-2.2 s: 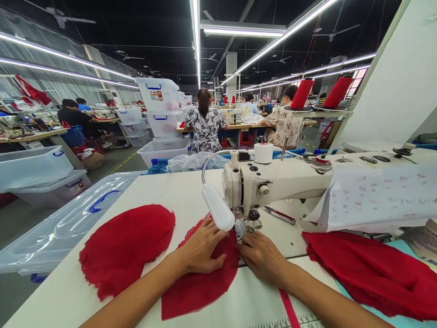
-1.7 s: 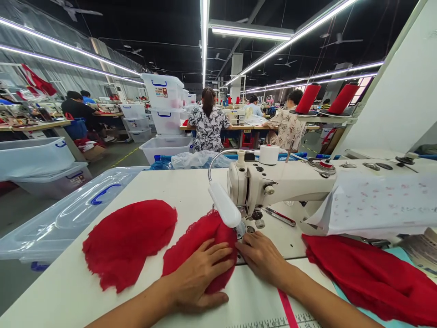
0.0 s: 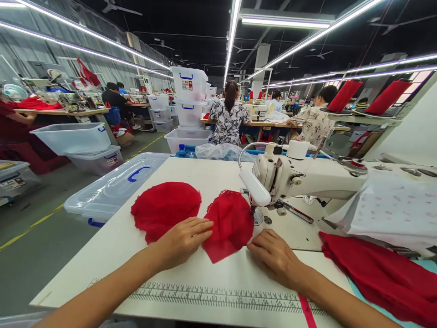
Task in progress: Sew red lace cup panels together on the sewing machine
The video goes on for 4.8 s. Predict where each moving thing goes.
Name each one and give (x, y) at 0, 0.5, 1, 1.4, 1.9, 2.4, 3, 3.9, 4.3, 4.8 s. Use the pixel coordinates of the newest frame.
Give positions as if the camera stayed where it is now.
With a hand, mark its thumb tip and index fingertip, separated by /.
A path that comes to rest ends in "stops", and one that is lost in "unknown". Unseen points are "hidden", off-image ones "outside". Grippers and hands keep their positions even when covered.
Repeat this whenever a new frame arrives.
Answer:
left hand: (200, 235)/(213, 237) (226, 227)/(230, 212) (229, 215)/(226, 216) (223, 210)/(216, 209) (218, 210)/(210, 208) (234, 264)/(252, 244) (230, 267)/(250, 244) (251, 251)/(251, 231) (263, 241)/(252, 219) (243, 240)/(247, 229)
right hand: (259, 248)/(248, 250) (260, 234)/(251, 232) (224, 264)/(222, 240) (263, 261)/(255, 252) (261, 235)/(252, 239) (260, 239)/(250, 237) (258, 239)/(248, 236) (261, 225)/(251, 218) (266, 222)/(257, 219) (268, 223)/(259, 222)

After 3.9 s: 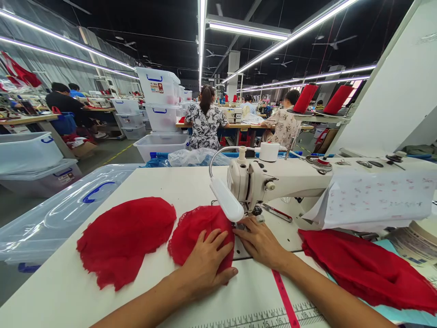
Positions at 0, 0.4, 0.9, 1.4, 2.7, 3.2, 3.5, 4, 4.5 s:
red lace cup panel: (201, 239) (204, 235) (205, 235) (205, 234) (201, 222) (201, 222) (202, 221) (204, 263) (204, 263)
left hand: (234, 273)/(233, 247) (246, 256)/(234, 231) (224, 261)/(228, 246) (226, 282)/(236, 263) (228, 241)/(231, 225) (228, 242)/(231, 226) (226, 240)/(229, 222) (227, 280)/(213, 245) (245, 292)/(238, 249)
right hand: (243, 237)/(232, 231) (247, 234)/(239, 231) (249, 235)/(240, 235) (246, 257)/(237, 260) (244, 237)/(238, 238) (245, 237)/(239, 239) (245, 237)/(239, 239) (252, 233)/(244, 234) (248, 254)/(243, 259)

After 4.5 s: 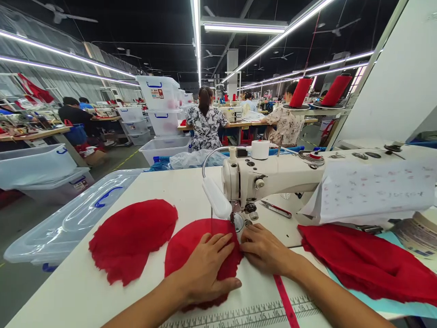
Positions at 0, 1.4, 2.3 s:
red lace cup panel: (203, 260) (200, 245) (198, 273)
left hand: (241, 286)/(236, 246) (231, 255)/(232, 235) (214, 271)/(217, 242)
right hand: (246, 250)/(241, 255) (242, 241)/(236, 242) (244, 238)/(238, 239)

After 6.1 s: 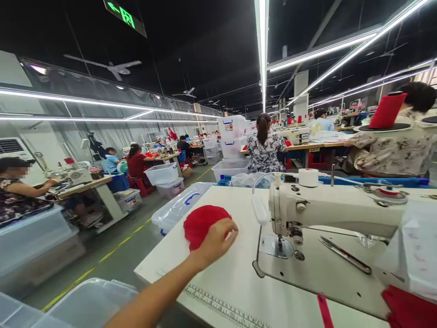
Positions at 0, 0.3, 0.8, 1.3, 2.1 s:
red lace cup panel: (206, 226) (208, 228) (205, 224) (207, 231) (248, 300)
left hand: (236, 234)/(238, 238) (210, 225)/(213, 227) (203, 201)/(202, 204) (209, 204)/(210, 205) (256, 254)/(251, 263)

